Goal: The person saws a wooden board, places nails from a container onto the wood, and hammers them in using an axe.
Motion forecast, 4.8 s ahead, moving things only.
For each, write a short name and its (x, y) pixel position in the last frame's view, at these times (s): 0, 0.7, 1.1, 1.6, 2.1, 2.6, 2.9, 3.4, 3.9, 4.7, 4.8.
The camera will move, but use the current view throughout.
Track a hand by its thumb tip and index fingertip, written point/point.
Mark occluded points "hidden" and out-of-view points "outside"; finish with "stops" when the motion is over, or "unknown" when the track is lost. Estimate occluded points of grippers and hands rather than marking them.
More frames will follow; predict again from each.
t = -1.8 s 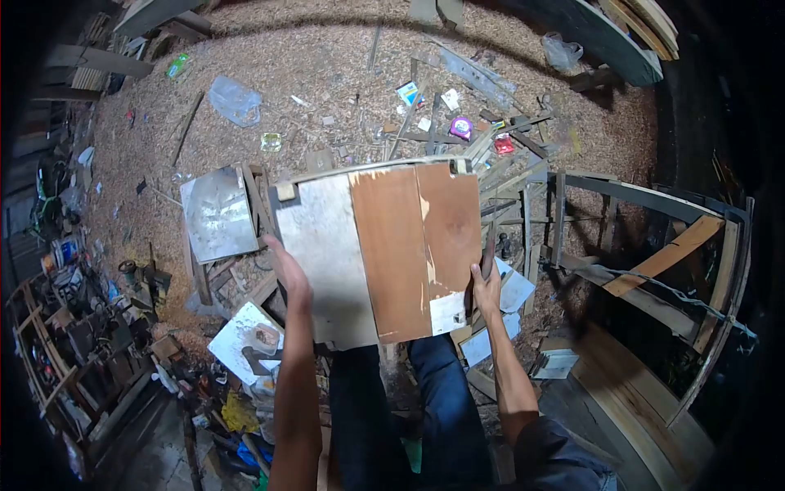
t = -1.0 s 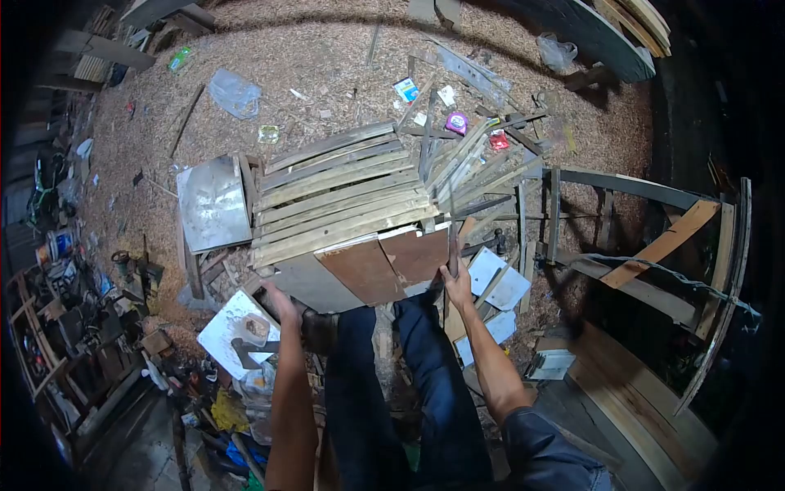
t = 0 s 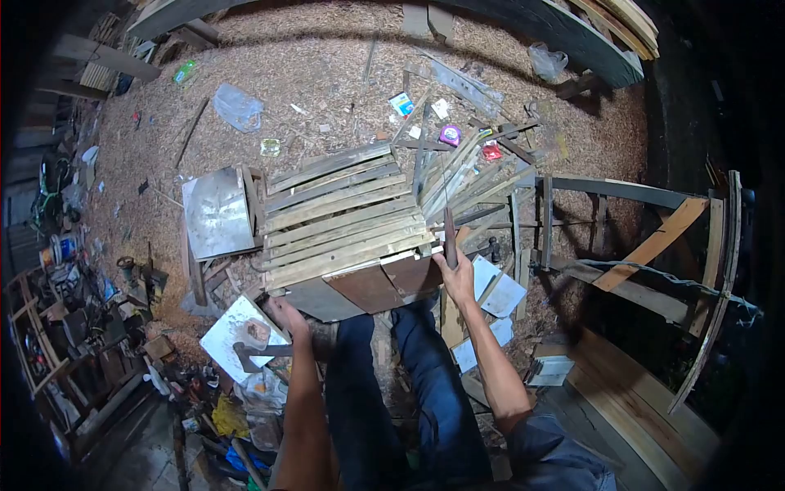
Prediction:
slatted wooden crate with brown and white panels: (352, 239) (361, 262) (359, 247) (348, 202) (350, 208) (349, 204) (348, 205) (346, 210) stops
hand saw with brown handle: (449, 231) (472, 238) (456, 257) (444, 237) (448, 239) (464, 258) (454, 272) (453, 265) (417, 261) (251, 303) (229, 330)
left hand: (278, 295)/(274, 291) (265, 216)/(259, 223) (314, 157)/(299, 162) (387, 240)/(377, 214) (373, 268)/(390, 239) (368, 267)/(388, 230) (365, 273)/(384, 241) (370, 274)/(388, 246) (371, 293)/(365, 271) (268, 334)/(272, 325) (256, 345)/(258, 337)
right hand: (433, 253)/(442, 245) (453, 261)/(456, 269) (440, 268)/(436, 276) (427, 237)/(426, 245) (429, 246)/(431, 248) (445, 271)/(445, 267) (433, 289)/(434, 283) (437, 287)/(439, 286) (414, 288)/(420, 288) (298, 343)/(302, 336) (282, 364)/(274, 349)

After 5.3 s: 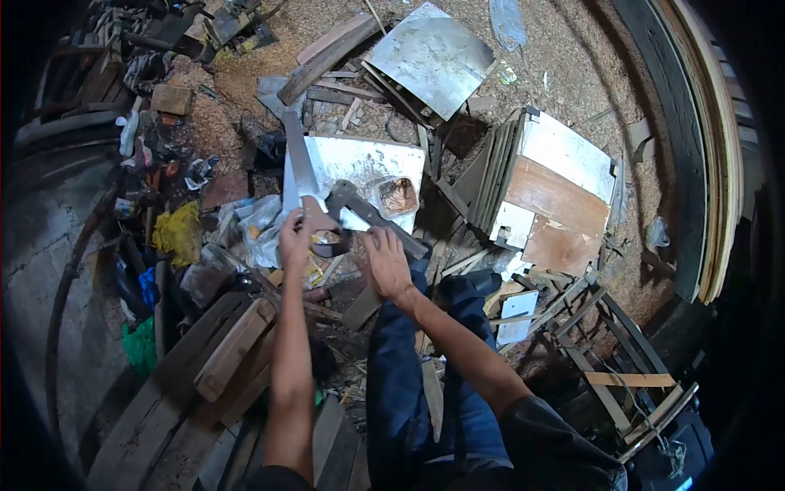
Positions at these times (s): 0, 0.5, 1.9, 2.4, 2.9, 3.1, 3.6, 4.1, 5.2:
axe with dark handle: (364, 214) (364, 214) (364, 214) (364, 214) (357, 214) (354, 217) (482, 236) (578, 266) (567, 255)
left hand: (308, 221)/(305, 212) (292, 210)/(286, 199) (394, 193)/(388, 188) (388, 193)/(386, 188) (358, 225)/(355, 219) (343, 247)/(343, 237) (457, 276)/(458, 265) (553, 260)/(553, 254) (564, 233)/(564, 231)
right hand: (360, 261)/(363, 234) (479, 242)/(484, 229) (412, 231)/(415, 224) (411, 233)/(414, 227) (384, 252)/(392, 231) (373, 257)/(389, 237) (498, 298)/(498, 267) (576, 291)/(579, 276) (568, 255)/(561, 256)

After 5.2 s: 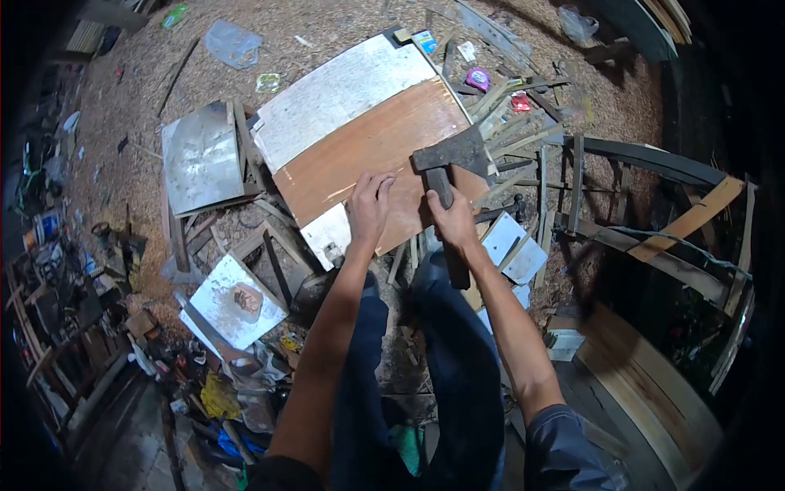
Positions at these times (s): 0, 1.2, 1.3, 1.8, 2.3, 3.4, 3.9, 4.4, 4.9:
axe with dark handle: (442, 184) (445, 180) (443, 179) (432, 179) (422, 185) stops
small clear plastic bag of nails: hidden (428, 267) (428, 267) (428, 267) (428, 267) (437, 275) (435, 267) (412, 263) (361, 281)
left hand: (390, 181)/(390, 177) (390, 178)/(385, 178) (390, 179)/(386, 180) (392, 176)/(385, 177) (405, 210)/(402, 210) (423, 268)/(427, 262) (428, 264)/(431, 261) (404, 277)/(402, 255) (364, 300)/(354, 284)
right hand: (429, 193)/(434, 194) (430, 186)/(434, 196) (431, 186)/(433, 197) (421, 184)/(434, 194) (431, 208)/(450, 213) (447, 288)/(452, 285) (440, 280)/(442, 277) (428, 274)/(428, 274) (391, 278)/(390, 268)

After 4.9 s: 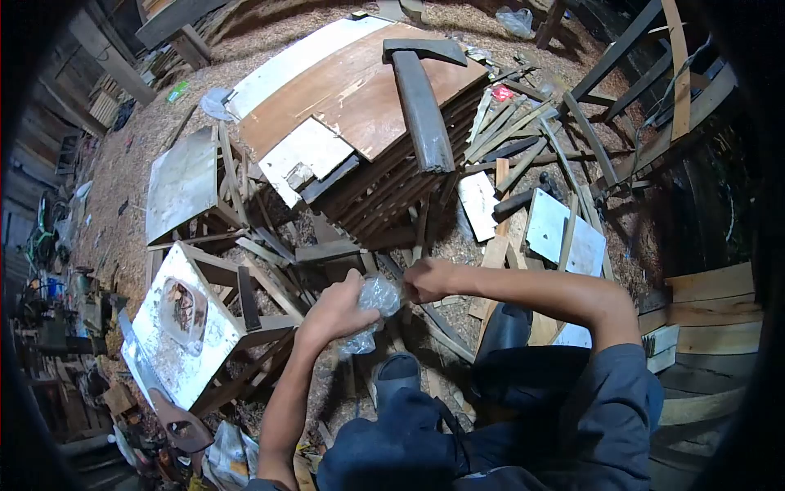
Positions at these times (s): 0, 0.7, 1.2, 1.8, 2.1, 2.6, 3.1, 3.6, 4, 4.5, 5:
axe with dark handle: (417, 88) (417, 88) (417, 88) (405, 85) (413, 92) (449, 78) (446, 80) (443, 77) (442, 78) (406, 61) (404, 62)
small clear plastic bag of nails: (373, 304) (520, 221) (546, 145) hidden hidden hidden hidden hidden hidden hidden hidden
small metal nail: hidden hidden hidden (423, 45) (353, 62) (373, 70) stops
left hand: (375, 312)/(355, 289) (523, 198)/(502, 202) (571, 190)/(574, 186) (423, 50)/(413, 42) (355, 59)/(351, 61) (368, 71)/(368, 73) (371, 72)/(371, 75) (369, 72)/(370, 75) (371, 74)/(371, 74) (367, 77)/(369, 75) (365, 82)/(368, 75)
right hand: (419, 296)/(415, 285) (528, 227)/(522, 197) (560, 155)/(562, 149) (442, 55)/(452, 59) (399, 93)/(430, 58) (438, 66)/(427, 65) (436, 70)/(428, 68) (435, 77)/(428, 71) (434, 81)/(434, 67) (411, 65)/(414, 46) (405, 65)/(417, 51)

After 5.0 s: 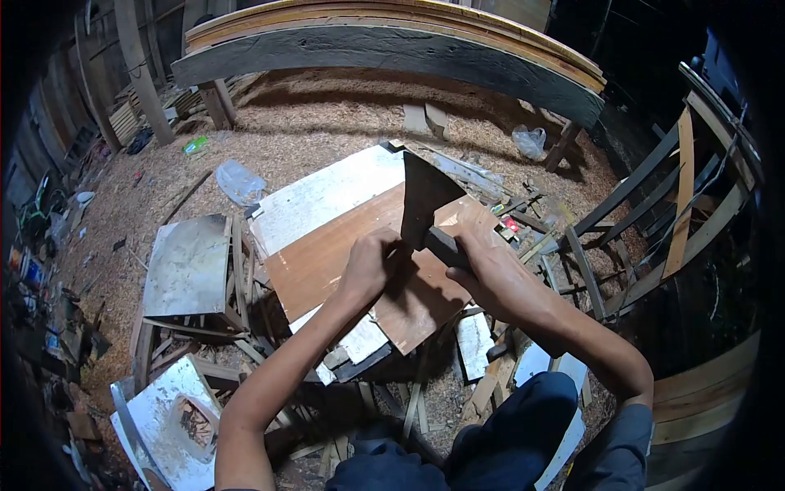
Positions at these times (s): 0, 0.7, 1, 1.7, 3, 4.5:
axe with dark handle: (442, 239) (440, 241) (441, 234) (439, 228) (423, 217) (435, 240)
left hand: (401, 254)/(405, 247) (401, 252)/(404, 246) (399, 254)/(405, 246) (373, 229)/(364, 220) stops
right hand: (452, 273)/(464, 253) (451, 276)/(464, 256) (450, 274)/(462, 250) (451, 264)/(463, 244) (451, 260)/(461, 236) (449, 277)/(460, 257)

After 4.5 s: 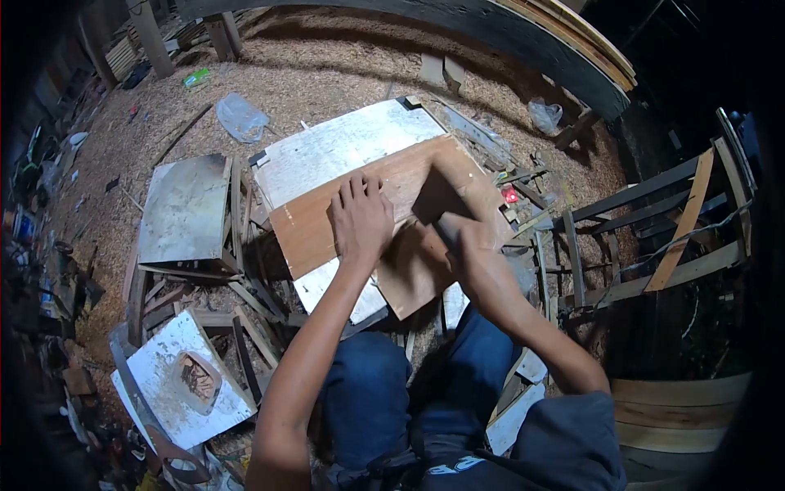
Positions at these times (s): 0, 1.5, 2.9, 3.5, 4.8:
axe with dark handle: (445, 221) (446, 220) (485, 184) (480, 186) (467, 194)
left hand: (381, 198)/(374, 185) (380, 197)/(371, 187) (359, 206)/(356, 200) (329, 191)/(318, 187) (222, 300)/(219, 281)
right hand: (451, 256)/(464, 238) (453, 250)/(467, 236) (470, 195)/(479, 187) (468, 195)/(476, 184) (454, 203)/(467, 188)

